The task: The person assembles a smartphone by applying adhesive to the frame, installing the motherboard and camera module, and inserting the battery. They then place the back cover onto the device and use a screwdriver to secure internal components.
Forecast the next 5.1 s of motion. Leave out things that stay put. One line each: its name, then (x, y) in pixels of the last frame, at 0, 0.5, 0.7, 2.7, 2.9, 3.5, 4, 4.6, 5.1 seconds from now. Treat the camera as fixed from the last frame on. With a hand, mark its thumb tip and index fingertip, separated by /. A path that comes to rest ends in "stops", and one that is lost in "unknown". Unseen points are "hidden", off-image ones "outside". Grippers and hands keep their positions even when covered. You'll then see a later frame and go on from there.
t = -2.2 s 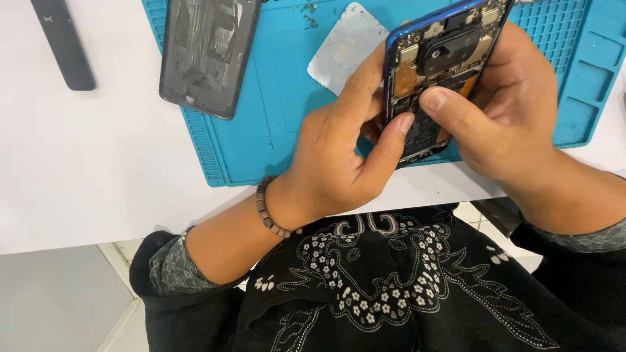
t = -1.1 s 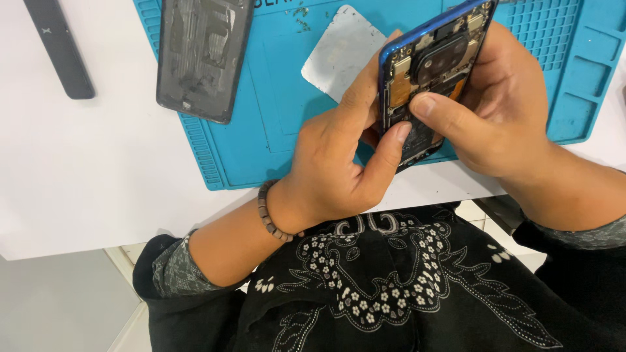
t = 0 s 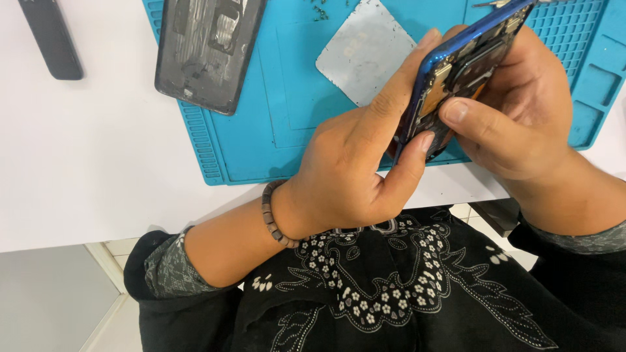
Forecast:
opened blue smartphone: (453, 83) (450, 85) (446, 88) (399, 90) (410, 111) (409, 113) (408, 116) (410, 120) (409, 122)
small circuit board: hidden hidden hidden hidden (513, 9) (488, 15) (465, 36) (428, 47) (423, 53)
left hand: (424, 134)/(428, 62) (421, 134)/(422, 64) (414, 124)/(406, 44) (390, 66)/(389, 29) (401, 90)/(402, 4) (403, 94)/(404, 2) (404, 95)/(414, 9) (404, 81)/(416, 24) (402, 79)/(416, 24)
right hand: (448, 106)/(451, 65) (437, 98)/(458, 61) (433, 86)/(448, 47) unknown

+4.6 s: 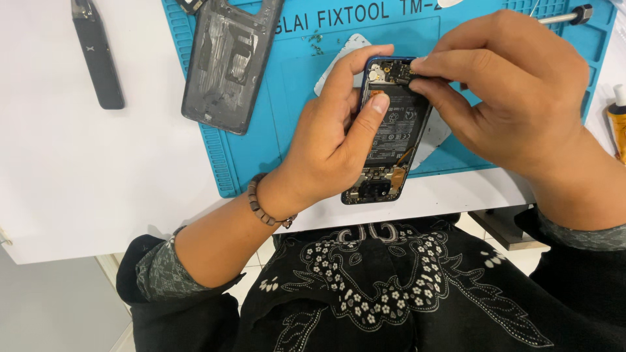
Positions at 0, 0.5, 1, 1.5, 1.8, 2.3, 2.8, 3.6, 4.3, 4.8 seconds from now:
opened blue smartphone: (389, 130) (388, 131) (386, 133) (383, 133) (382, 134) (380, 137) (380, 141) (379, 145) (333, 28) (347, 44)
small circuit board: (401, 71) (398, 76) (395, 78) (387, 79) (387, 81) (390, 87) (385, 94) (387, 98) (411, 61) (411, 87)
left hand: (382, 98)/(389, 54) (379, 97)/(389, 54) (380, 98)/(389, 61) (381, 96)/(386, 64) (378, 97)/(386, 65) (374, 96)/(385, 82) (375, 102)/(373, 101) (379, 104)/(371, 112) (321, 43)/outside (349, 57)/(320, 1)
right hand: (414, 69)/(422, 65) (407, 73)/(414, 64) (418, 75)/(413, 75) (409, 77)/(403, 77) (410, 79)/(411, 78) (402, 82)/(410, 75) (392, 90)/(395, 82) (400, 98)/(398, 91) (406, 87)/(404, 15) unknown

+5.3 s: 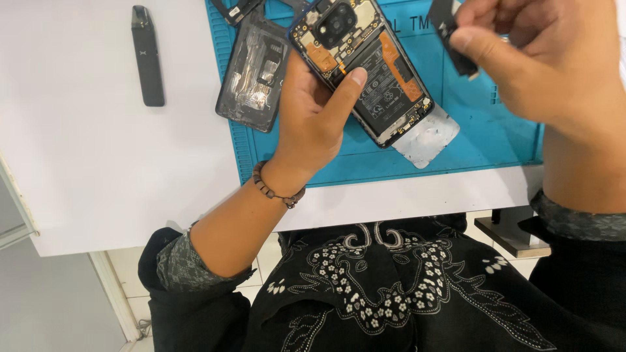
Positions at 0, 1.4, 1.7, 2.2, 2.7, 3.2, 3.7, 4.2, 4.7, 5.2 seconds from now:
opened blue smartphone: (362, 66) (361, 80) (364, 82) (367, 85) (369, 86) (368, 86) (340, 50) (406, 61) (415, 65) (405, 70)
small circuit board: (422, 108) hidden hidden hidden hidden hidden (429, 37) (490, 13) (491, 2) (477, 10)
black flex cable with orange connector: (454, 37) (406, 84) (413, 84) (411, 84) (412, 90) (391, 85) (365, 41) (406, 57) (414, 67) (407, 72)
left hand: (358, 74)/(341, 31) (367, 80)/(369, 52) (372, 88)/(378, 65) (382, 95)/(387, 44) (381, 97)/(386, 57) (384, 100)/(384, 48) (324, 86)/(280, 27) (361, 79)/(357, 55) (371, 90)/(364, 70) (365, 92)/(360, 75)
right hand: (454, 29)/(466, 23) (393, 92)/(401, 66) (400, 86)/(398, 53) (396, 85)/(390, 52) (395, 86)/(389, 54) (390, 94)/(381, 59) (413, 86)/(415, 5) (475, 40)/(493, 8) (490, 16)/(489, 42) (478, 28)/(461, 32)

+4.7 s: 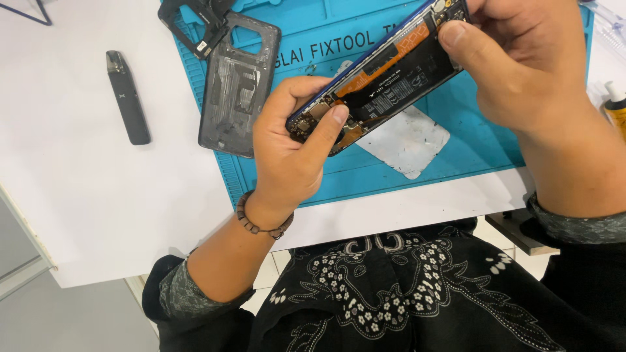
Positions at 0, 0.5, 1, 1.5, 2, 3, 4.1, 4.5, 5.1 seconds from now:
opened blue smartphone: (381, 78) (374, 83) (374, 86) (375, 87) (373, 91) (372, 95) (374, 102) stops
small circuit board: (448, 12) (436, 19) (441, 25) (439, 26) (437, 31) (439, 37) (438, 50) stops
black flex cable with orange connector: (381, 80) (376, 85) (379, 89) (377, 90) (379, 93) (377, 96) (379, 104) stops
left hand: (340, 107)/(331, 88) (334, 109)/(328, 92) (336, 113)/(330, 95) (336, 113)/(330, 97) (329, 111)/(328, 95) stops
right hand: (451, 22)/(454, 48) (443, 34)/(428, 39) (445, 40)/(434, 49) (444, 38)/(431, 47) (445, 45)/(433, 51) (441, 49)/(438, 66) (443, 62)/(442, 76) (441, 62)/(432, 73) (441, 61)/(434, 75)

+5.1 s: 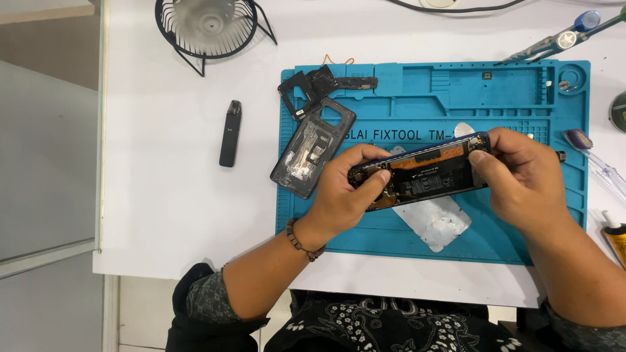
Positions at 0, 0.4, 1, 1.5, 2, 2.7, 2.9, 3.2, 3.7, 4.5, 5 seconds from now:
opened blue smartphone: (421, 173) (415, 176) (415, 181) (425, 199) (414, 194) (416, 192) (417, 192) (427, 183) (448, 168) (426, 191) (410, 222)
small circuit board: (477, 144) (476, 144) (475, 144) (483, 166) hidden hidden hidden hidden (489, 154) hidden hidden
black flex cable with orange connector: (424, 175) (418, 176) (419, 180) (426, 197) (420, 191) (422, 188) (423, 188) (433, 181) (455, 169) (435, 187) (423, 219)
left hand: (386, 172)/(389, 160) (385, 171)/(390, 162) (383, 172)/(388, 161) (384, 175)/(393, 163) (380, 174)/(387, 164) (383, 174)/(392, 165) (384, 176)/(391, 165) (386, 176)/(393, 165) (386, 173)/(394, 163) (386, 176)/(396, 165) (375, 152)/(376, 129)
right hand: (478, 153)/(472, 162) (479, 152)/(473, 163) (474, 151)/(470, 162) (468, 191)/(527, 94) (465, 160)/(446, 148) (465, 165)/(445, 152) (465, 165)/(446, 153) (470, 167)/(451, 153) (473, 165)/(451, 151) (424, 223)/(431, 153) (431, 222)/(440, 167)

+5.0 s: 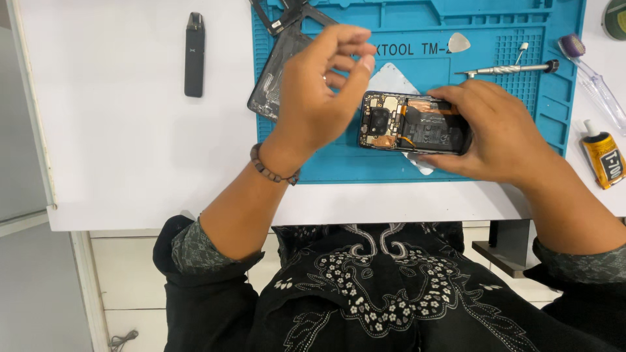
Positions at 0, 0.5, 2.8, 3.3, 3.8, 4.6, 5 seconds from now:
opened blue smartphone: (415, 123) (421, 113) (401, 115) stops
black flex cable with orange connector: (428, 117) (433, 104) (403, 105) (403, 105) (403, 105) hidden hidden
black speaker module: hidden hidden hidden hidden (419, 35) (455, 134) (454, 138)
left hand: (369, 61)/(369, 36) (247, 178)/(246, 168) (242, 147)/(225, 150) unknown
right hand: (421, 156)/(432, 94) (422, 156)/(442, 92) (552, 100)/(556, 81) unknown

